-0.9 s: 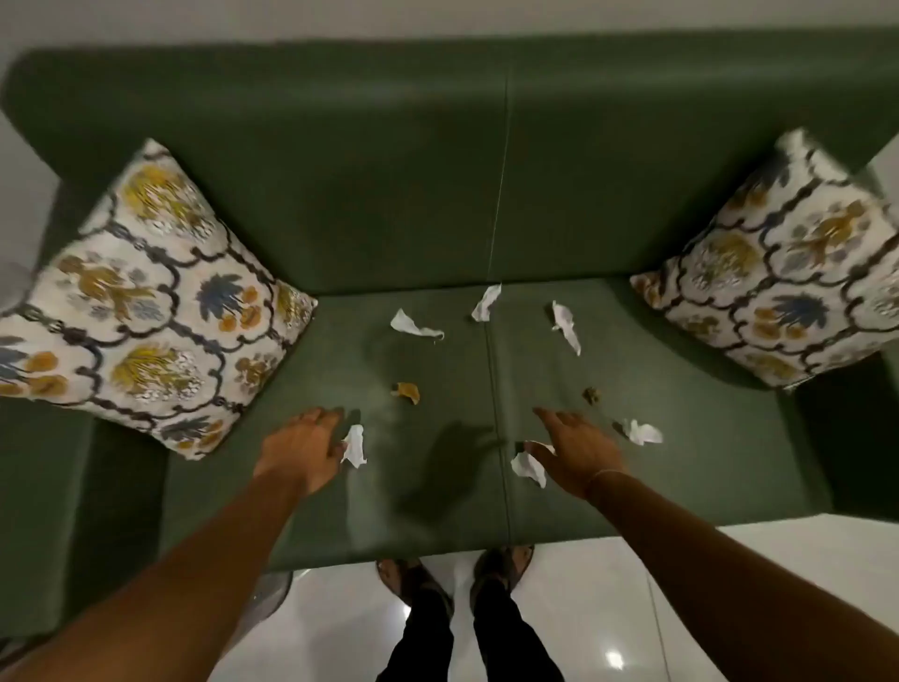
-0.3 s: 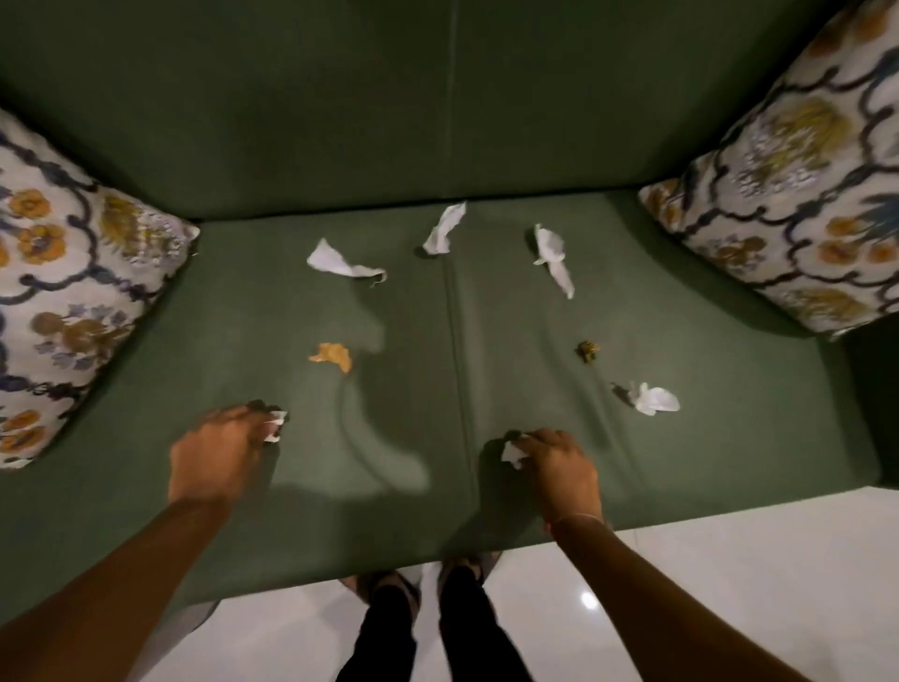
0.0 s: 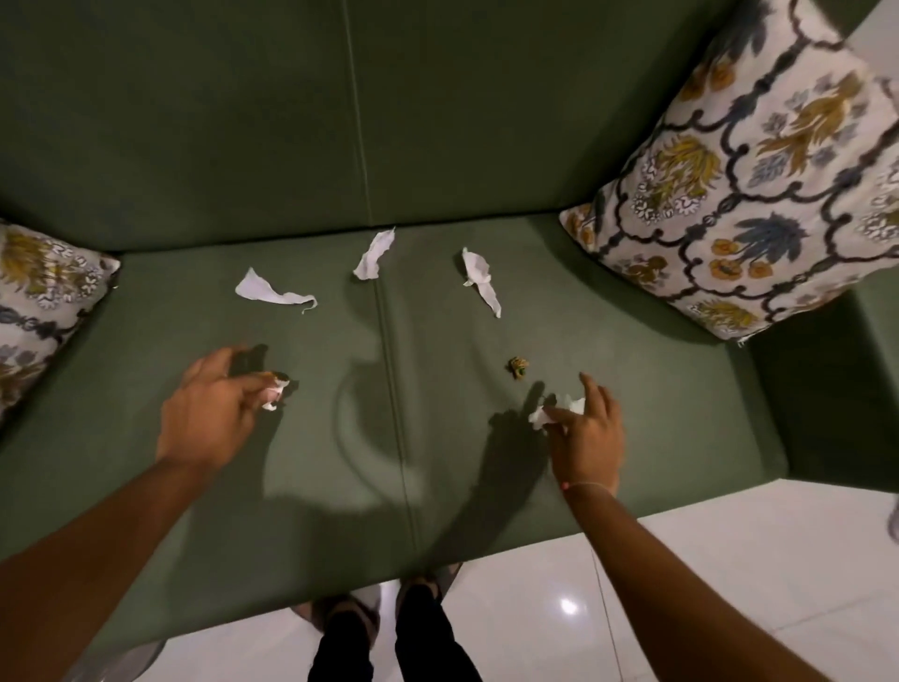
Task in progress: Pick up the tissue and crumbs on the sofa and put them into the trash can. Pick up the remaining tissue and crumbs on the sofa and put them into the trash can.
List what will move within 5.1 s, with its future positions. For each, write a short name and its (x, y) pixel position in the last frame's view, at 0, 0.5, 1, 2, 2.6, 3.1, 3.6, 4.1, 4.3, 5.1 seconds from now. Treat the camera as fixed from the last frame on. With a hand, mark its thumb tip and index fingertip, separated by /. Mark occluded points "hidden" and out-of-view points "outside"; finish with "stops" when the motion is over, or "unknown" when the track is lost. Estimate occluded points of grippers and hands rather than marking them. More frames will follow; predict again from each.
crumpled white tissue: (274, 394) (288, 404) (119, 597) hidden hidden hidden hidden hidden hidden hidden
crumpled white tissue: (541, 416) (551, 420) (324, 545) outside hidden hidden hidden hidden hidden hidden
crumpled white tissue: (575, 408) (556, 413) (321, 543) outside hidden hidden hidden hidden hidden hidden
small brown crumb: (517, 367) (517, 367) (517, 367) (517, 367) (517, 367) (517, 367) hidden hidden hidden (454, 340)
white tissue strip with curled tail: (267, 291) (267, 291) (267, 291) (267, 291) (267, 291) (267, 291) (292, 303) (378, 255) (381, 254) (400, 280)
long twisted white tissue: (480, 280) (480, 280) (480, 280) (480, 280) (480, 280) (480, 280) (480, 280) (474, 262) (461, 271) (462, 367)
left hand: (271, 396)/(274, 389) (278, 414)/(290, 399) (118, 600)/(114, 584) outside outside (237, 366)/(252, 332) (272, 313)/(280, 296) (371, 265)/(371, 260) (372, 268)/(371, 266) (382, 284)/(381, 276)
right hand: (550, 430)/(549, 417) (559, 431)/(558, 412) (311, 555)/(319, 546) outside (116, 608)/(122, 573) (451, 390)/(453, 363) (522, 385)/(515, 357) (470, 288)/(469, 273) (461, 287)/(461, 274) (455, 348)/(457, 336)

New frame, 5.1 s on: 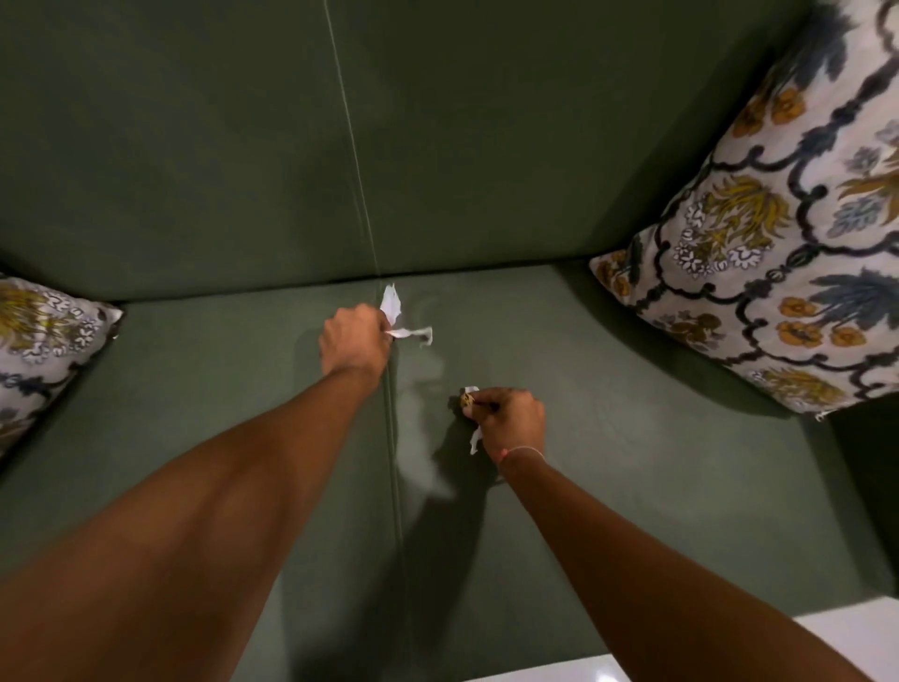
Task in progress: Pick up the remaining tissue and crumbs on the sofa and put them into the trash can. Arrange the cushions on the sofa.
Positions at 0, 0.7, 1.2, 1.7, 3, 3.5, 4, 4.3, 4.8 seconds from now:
small brown crumb: (466, 402) outside hidden hidden hidden hidden hidden hidden hidden
white tissue strip with curled tail: (409, 333) outside outside hidden hidden hidden hidden hidden hidden
short twisted white tissue: (391, 304) outside outside hidden hidden hidden hidden hidden hidden
long twisted white tissue: (475, 433) outside outside hidden hidden hidden hidden hidden hidden
floral patterned cushion: (42, 345) (42, 345) (42, 345) (42, 345) (150, 259) (123, 291) stops
floral patterned cushion: (780, 239) (780, 239) (780, 239) (780, 239) (780, 239) (780, 239) (891, 233) (847, 243) (664, 210)
left hand: (388, 338)/(387, 329) outside outside outside outside (54, 425)/(69, 427) (595, 289)/(581, 236) (707, 243)/(702, 194) (565, 284)/(565, 243)
right hand: (467, 412)/(469, 397) outside outside outside (137, 331)/(182, 272) (244, 379)/(308, 312) (811, 369)/(894, 371) (896, 359)/outside (785, 298)/(809, 228)

